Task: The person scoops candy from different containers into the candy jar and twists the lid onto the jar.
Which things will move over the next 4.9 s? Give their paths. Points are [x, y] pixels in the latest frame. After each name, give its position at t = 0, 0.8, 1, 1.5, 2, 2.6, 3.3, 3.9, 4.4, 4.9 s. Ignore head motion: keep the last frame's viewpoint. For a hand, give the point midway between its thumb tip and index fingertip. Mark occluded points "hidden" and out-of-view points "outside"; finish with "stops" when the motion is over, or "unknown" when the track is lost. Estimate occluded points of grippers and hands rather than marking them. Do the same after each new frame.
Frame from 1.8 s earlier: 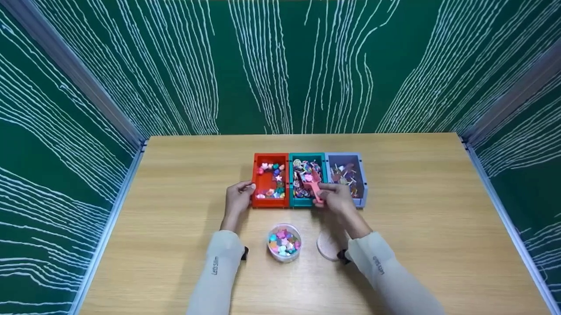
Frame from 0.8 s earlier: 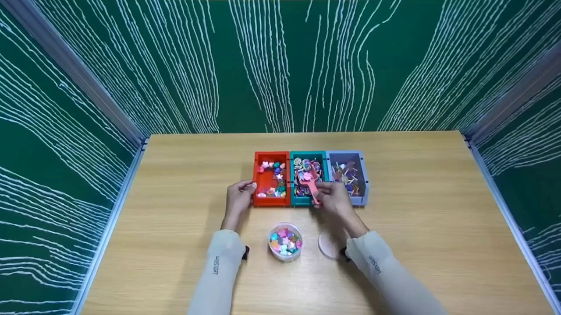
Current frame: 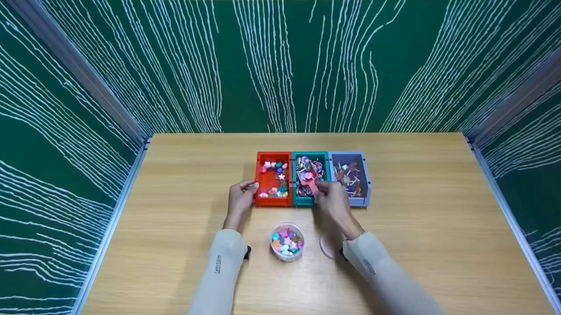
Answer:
pink plastic scoop: [310, 182] [310, 181] [311, 179] [315, 181] [318, 183] [321, 185] [324, 189] [327, 193] [328, 201] [325, 211]
left hand: [268, 181] [268, 181] [268, 181] [268, 181] [268, 181] [268, 181] [267, 193] [293, 222] [299, 233] [299, 236]
right hand: [328, 185] [326, 185] [328, 186] [333, 190] [336, 194] [340, 196] [346, 201] [349, 206] [351, 214] [351, 225]

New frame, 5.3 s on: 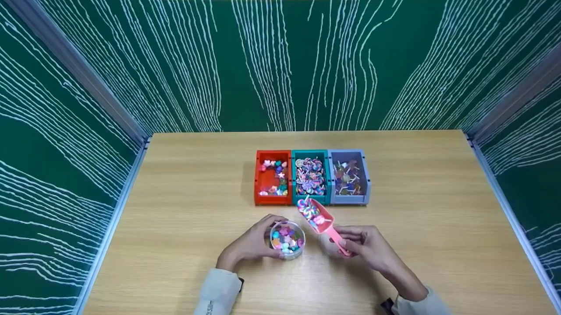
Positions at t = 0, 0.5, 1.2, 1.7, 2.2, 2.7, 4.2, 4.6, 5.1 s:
pink plastic scoop: [322, 221] [317, 237] [310, 244] [308, 242] [306, 240] [306, 238] [322, 200] [319, 194] [318, 192]
left hand: [298, 235] [298, 234] [297, 234] [297, 234] [297, 234] [298, 234] [295, 225] [274, 183] [266, 178]
right hand: [348, 234] [347, 247] [340, 251] [333, 249] [327, 245] [331, 241] [344, 212] [342, 205] [338, 202]

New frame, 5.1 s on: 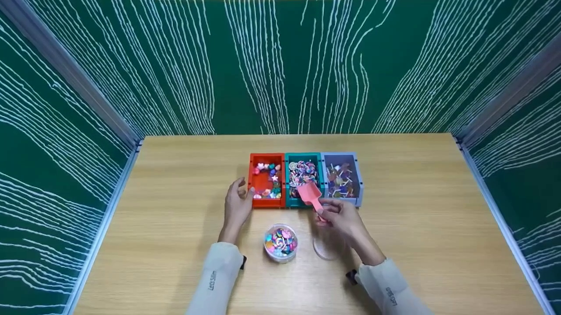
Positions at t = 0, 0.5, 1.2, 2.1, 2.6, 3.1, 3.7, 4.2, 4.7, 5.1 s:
pink plastic scoop: [311, 195] [311, 198] [312, 194] [307, 192] [303, 189] stops
right hand: [332, 205] [332, 204] [331, 195] [323, 193] stops

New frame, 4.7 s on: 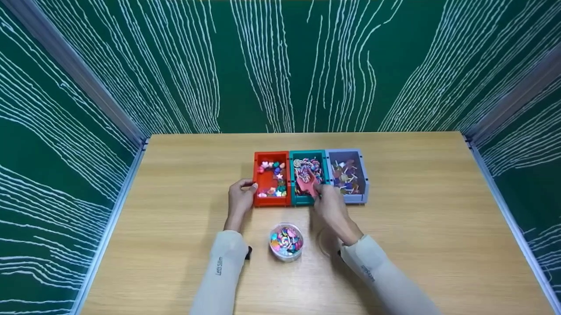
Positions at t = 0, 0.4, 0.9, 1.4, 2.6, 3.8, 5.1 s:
pink plastic scoop: [308, 185] [309, 184] [309, 185] [309, 185] [308, 182] [307, 175] [310, 170]
right hand: [326, 192] [327, 190] [327, 188] [327, 187] [326, 185] [325, 179] [329, 178]

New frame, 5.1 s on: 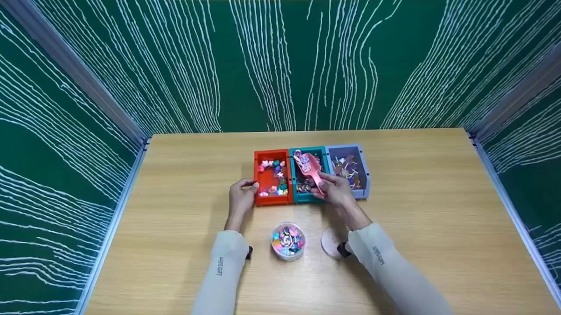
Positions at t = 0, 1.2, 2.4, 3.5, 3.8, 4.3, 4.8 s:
pink plastic scoop: [311, 169] [321, 176] [324, 181] [323, 200] [323, 208] [319, 223] [315, 236]
left hand: [268, 181] [268, 180] [267, 178] [278, 196] [292, 216] [300, 234] [300, 236]
right hand: [330, 177] [344, 186] [347, 190] [349, 209] [349, 217] [349, 231] [346, 242]

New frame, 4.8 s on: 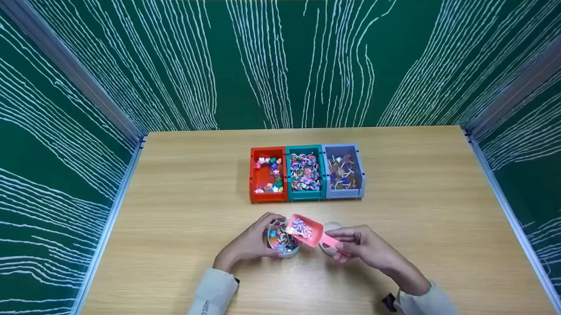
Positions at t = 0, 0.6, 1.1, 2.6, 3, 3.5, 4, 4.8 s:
pink plastic scoop: [311, 233] [307, 239] [306, 239] [322, 210] [321, 198] [314, 191] [310, 187] [308, 180]
left hand: [297, 233] [296, 234] [297, 234] [295, 229] [269, 189] [263, 174] stops
right hand: [343, 239] [335, 246] [331, 244] [350, 220] [347, 207] [336, 195] [332, 188] [328, 180]

